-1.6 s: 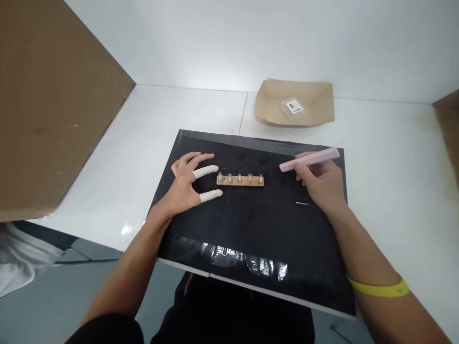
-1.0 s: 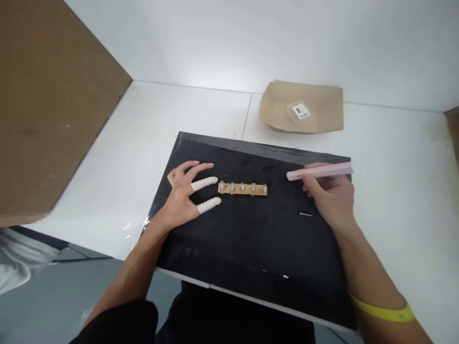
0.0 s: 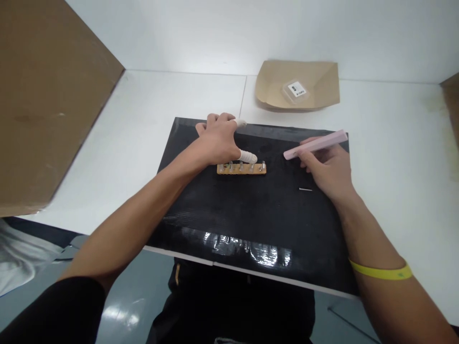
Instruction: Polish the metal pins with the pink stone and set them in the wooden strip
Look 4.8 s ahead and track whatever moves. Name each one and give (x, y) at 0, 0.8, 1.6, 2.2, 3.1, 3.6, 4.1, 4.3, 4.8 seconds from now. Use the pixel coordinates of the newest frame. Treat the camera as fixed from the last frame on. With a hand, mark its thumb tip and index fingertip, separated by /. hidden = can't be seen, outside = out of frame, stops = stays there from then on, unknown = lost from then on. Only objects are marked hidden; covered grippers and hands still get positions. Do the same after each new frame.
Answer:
pink polishing stick: (316, 145) (315, 146) (314, 146) (314, 146) (313, 146) (313, 146) (314, 146) (317, 145) (329, 143)
left hand: (252, 160)/(246, 131) (248, 161)/(245, 133) (247, 160)/(248, 134) (249, 162)/(249, 135) (227, 144)/(227, 134) (224, 177)/(223, 163) (224, 173)/(226, 168) (224, 172)/(225, 168) (223, 168)/(225, 165)
right hand: (295, 151)/(299, 145) (295, 151)/(299, 146) (296, 151)/(298, 146) (296, 151)/(297, 146) (296, 151)/(297, 146) (296, 151)/(298, 147) (294, 151)/(299, 146) (298, 148)/(301, 146) (312, 144)/(310, 144)

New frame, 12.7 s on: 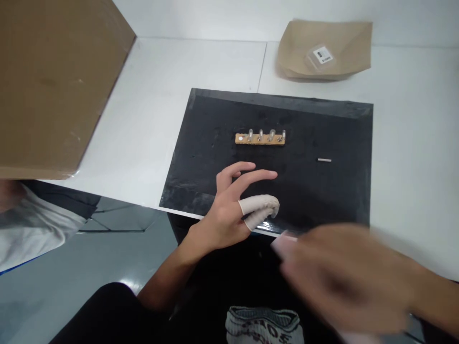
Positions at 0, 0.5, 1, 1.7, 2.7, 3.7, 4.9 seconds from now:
pink polishing stick: (319, 291) (388, 290) (337, 213) (346, 215) (336, 212) (343, 211) hidden
small silver metal pin: (275, 212) (274, 206) (276, 205) (278, 214) (278, 213) (280, 212) (279, 203)
left hand: (268, 204)/(274, 205) (272, 201)/(276, 201) (272, 198)/(280, 199) (274, 205)/(281, 205) (275, 206)/(280, 204) (277, 207)/(282, 206) (281, 200)/(282, 198)
right hand: (314, 246)/(311, 240) (319, 246)/(311, 243) (290, 209)/(282, 210) (282, 213)/(284, 218) (282, 212)/(282, 215) (288, 207)/(290, 218) unknown

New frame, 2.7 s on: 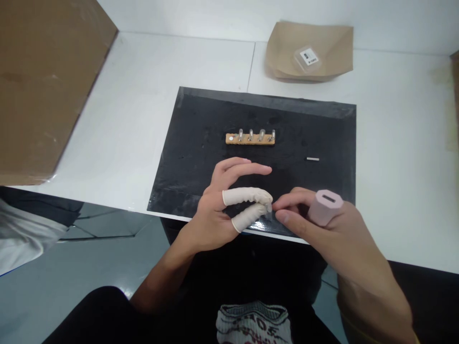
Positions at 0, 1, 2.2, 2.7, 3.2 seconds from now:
small silver metal pin: (268, 212) (270, 211) (269, 202) (258, 203) (261, 224)
left hand: (265, 205)/(270, 203) (267, 206)/(272, 205) (271, 199)/(272, 197) (266, 200)/(265, 202) (269, 224)/(274, 231)

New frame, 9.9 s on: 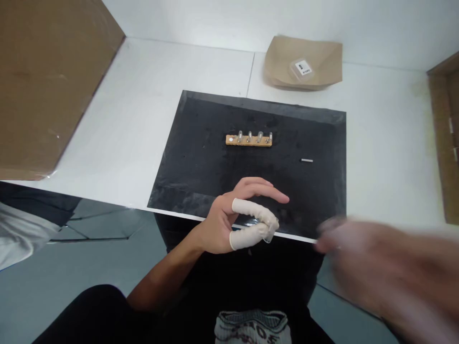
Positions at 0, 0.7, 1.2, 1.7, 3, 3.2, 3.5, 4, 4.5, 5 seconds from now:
pink polishing stick: hidden hidden (332, 243) (297, 235) (306, 227) (313, 201) (262, 181) (250, 205) (259, 204) (261, 201)
small silver metal pin: (270, 234) (275, 233) (230, 159) (232, 137) (232, 136) (230, 136) stops
left hand: (272, 233)/(274, 237) (269, 227)/(274, 232) (228, 159)/(230, 163) (231, 140)/(235, 141) (230, 143)/(233, 143) (230, 148)/(234, 138) (232, 156)/(233, 122) (167, 95)/(226, 108) (168, 89)/(221, 101) (168, 83)/(214, 106)

